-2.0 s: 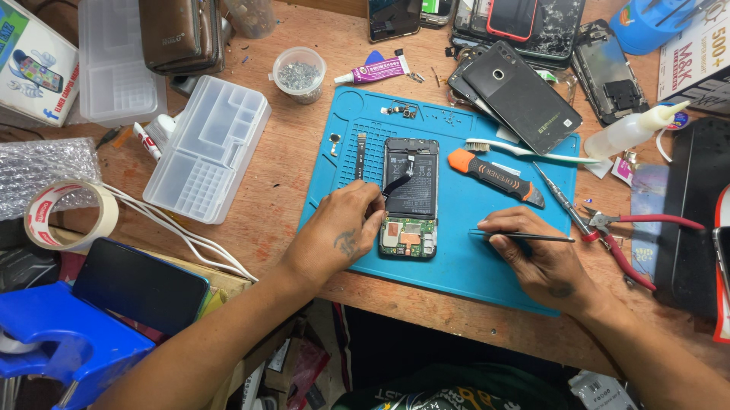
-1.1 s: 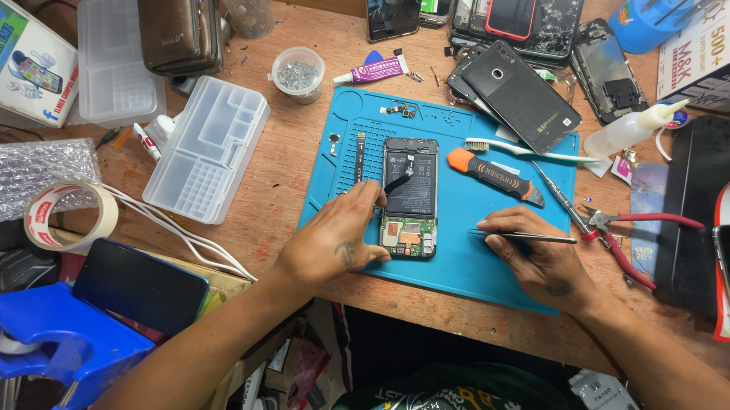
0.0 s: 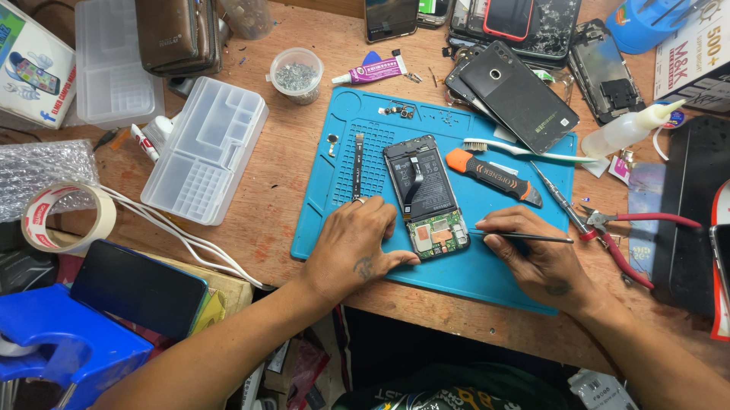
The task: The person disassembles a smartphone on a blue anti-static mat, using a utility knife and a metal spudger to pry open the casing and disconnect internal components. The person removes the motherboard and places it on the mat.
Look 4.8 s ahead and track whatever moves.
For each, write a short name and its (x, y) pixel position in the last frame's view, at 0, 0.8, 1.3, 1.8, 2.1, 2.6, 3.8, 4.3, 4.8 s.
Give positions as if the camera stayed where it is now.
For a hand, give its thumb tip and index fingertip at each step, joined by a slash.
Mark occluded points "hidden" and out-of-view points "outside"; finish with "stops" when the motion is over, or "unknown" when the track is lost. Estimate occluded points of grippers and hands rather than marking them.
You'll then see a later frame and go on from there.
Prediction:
opened smartphone chassis with battery: (425, 197) (425, 198) (425, 197) (427, 202) (427, 203) (421, 217) stops
green phone motherboard: (437, 235) (436, 234) (435, 234) (434, 234) (440, 228) (460, 217) (449, 202) stops
metal tweezers: (521, 236) (520, 235) (518, 229) (518, 225) (521, 224) (558, 214) (540, 217) stops
left hand: (418, 268)/(382, 239) (396, 238)/(371, 205) (376, 211)/(411, 155) (405, 201)/(451, 174) (398, 210)/(438, 168) (423, 250)/(410, 193) (430, 247)/(397, 194) stops
right hand: (488, 244)/(480, 230) (487, 242)/(480, 230) (486, 236)/(480, 225) (487, 232)/(479, 222) (494, 228)/(485, 220) (522, 212)/(511, 195) (505, 220)/(495, 199) stops

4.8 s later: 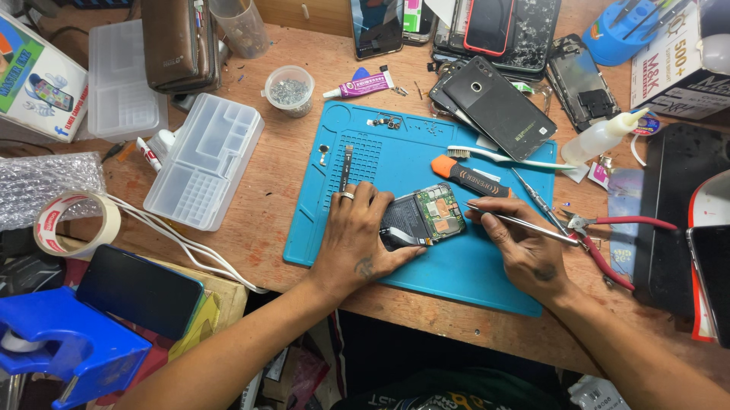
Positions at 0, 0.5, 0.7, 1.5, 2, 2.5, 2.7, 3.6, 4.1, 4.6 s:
metal tweezers: (522, 223) (523, 220) (527, 216) (514, 223) (520, 205) (527, 214) (528, 212) (519, 227) (523, 204) (461, 197)
right hand: (488, 223)/(479, 207) (489, 220)/(485, 208) (490, 219)/(492, 212) (483, 234)/(478, 222) (492, 224)/(490, 220) (497, 231)/(489, 223) (499, 226)/(491, 221) (484, 236)/(475, 224) (492, 214)/(494, 217) (458, 215)/(456, 204)

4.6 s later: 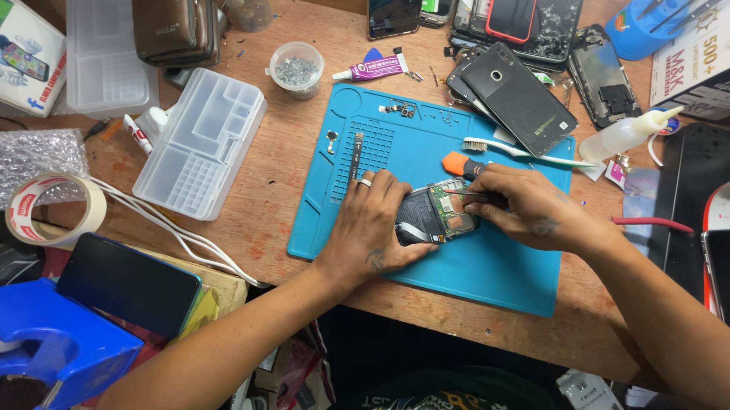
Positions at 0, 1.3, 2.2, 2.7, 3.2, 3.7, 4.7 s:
green phone motherboard: (453, 208) (454, 211) (453, 209) (453, 208) (454, 209) (454, 208) (461, 167)
metal tweezers: (473, 194) (461, 185) (463, 182) (465, 180) (462, 185) (458, 186) (470, 139)
right hand: (470, 212)/(468, 201) (454, 213)/(467, 198) (458, 212)/(464, 201) (460, 195)/(463, 189) (461, 206)/(466, 197) (454, 201)/(470, 196) (466, 162)/(485, 164)

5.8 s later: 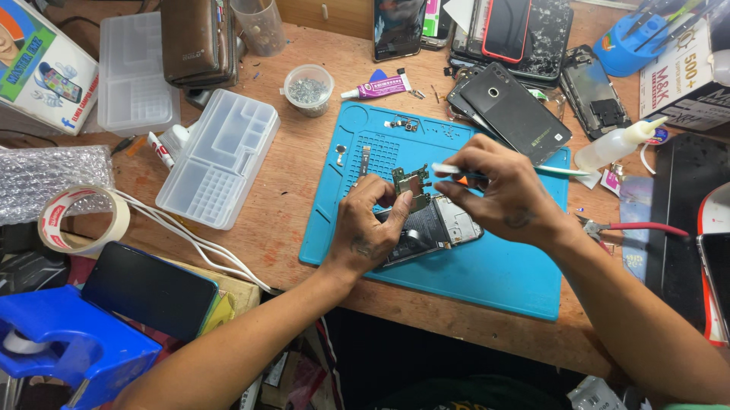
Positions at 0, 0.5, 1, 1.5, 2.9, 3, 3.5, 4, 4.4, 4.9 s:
green phone motherboard: (411, 189) (413, 196) (413, 201) (413, 199) (396, 183) (395, 183) (399, 177) (413, 196) (447, 237) (464, 231)
metal tweezers: (448, 170) (432, 186) (427, 188) (429, 188) (373, 110) (382, 98) (510, 180) (528, 211) (505, 228) (520, 211)
left hand: (408, 197)/(396, 208) (413, 204)/(403, 212) (413, 207)/(398, 216) (408, 205)/(396, 214) (397, 190)/(385, 203) (397, 190)/(385, 202) (399, 185)/(393, 180) (417, 209)/(407, 205) (454, 253)/(442, 245) (450, 255)/(437, 222)
right hand: (439, 189)/(443, 174) (424, 202)/(430, 189) (426, 204)/(434, 194) (428, 204)/(437, 194) (387, 114)/(384, 106) (399, 105)/(400, 100) (498, 183)/(495, 175) (496, 218)/(490, 204) (475, 240)/(464, 238) (493, 226)/(480, 233)

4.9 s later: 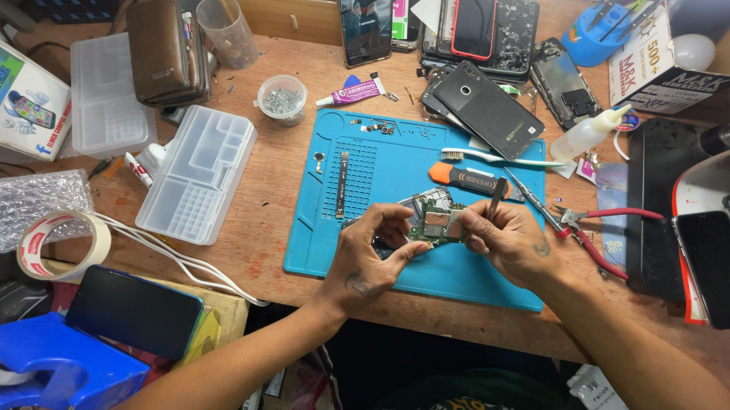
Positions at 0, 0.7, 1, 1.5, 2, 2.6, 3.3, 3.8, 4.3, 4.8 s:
opened smartphone chassis with battery: (401, 219) (401, 219) (401, 219) (401, 219) (401, 219) (401, 219) (407, 224) (411, 227) stops
green phone motherboard: (443, 224) (441, 221) (392, 165) (380, 153) stops
metal tweezers: (496, 200) (493, 200) (510, 191) (542, 181) (504, 189) (502, 196) (490, 195) (499, 198) (491, 198) (489, 197)
left hand: (427, 249)/(413, 218) (421, 240)/(417, 232) (368, 177)/(365, 171) (359, 158)/(354, 152) (362, 171)/(352, 159) (364, 172)/(355, 162) (404, 254)/(391, 207) (384, 239)/(383, 227) (402, 254)/(384, 209) (404, 271)/(381, 208)
right hand: (471, 217)/(460, 225) (462, 219)/(451, 228) (471, 207)/(457, 207) (491, 195)/(481, 185) (493, 203)/(493, 189) (483, 209)/(486, 201) (479, 215)/(485, 204) stops

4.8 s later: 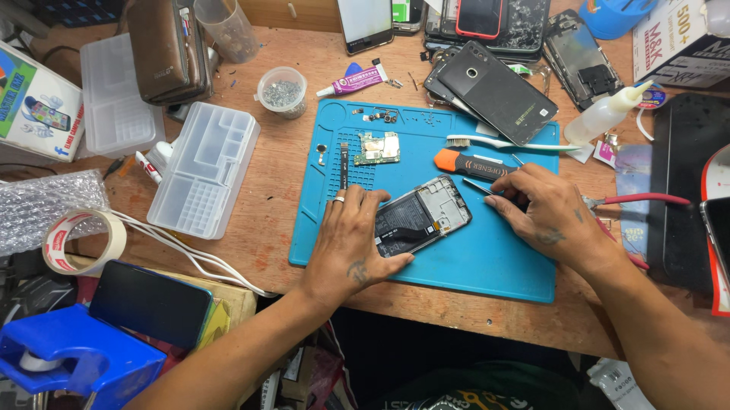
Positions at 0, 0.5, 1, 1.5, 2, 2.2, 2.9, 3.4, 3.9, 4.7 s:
opened smartphone chassis with battery: (415, 222) (414, 217) (423, 229) (436, 224) (416, 191) (421, 195) (415, 252) (399, 231) (392, 225) (401, 232)
slim silver metal pry tool: (518, 161) (518, 161) (518, 161) (518, 161) (518, 161) (518, 161) (518, 161) (518, 161) (518, 161) (557, 161)
left hand: (409, 263)/(384, 199) (419, 260)/(377, 193) (393, 221)/(391, 211) (414, 230)/(413, 231) (414, 218)/(407, 216) (414, 252)/(388, 260) (416, 293)/(426, 218) (410, 273)/(398, 203) (406, 265)/(390, 198) (411, 268)/(398, 205)
right hand: (489, 202)/(495, 191) (486, 204)/(493, 189) (478, 215)/(482, 200) (486, 203)/(489, 194) (465, 233)/(445, 223) (473, 219)/(448, 206) (470, 234)/(448, 222) (535, 152)/(535, 140) (581, 155)/(589, 144) (563, 181)/(574, 177)

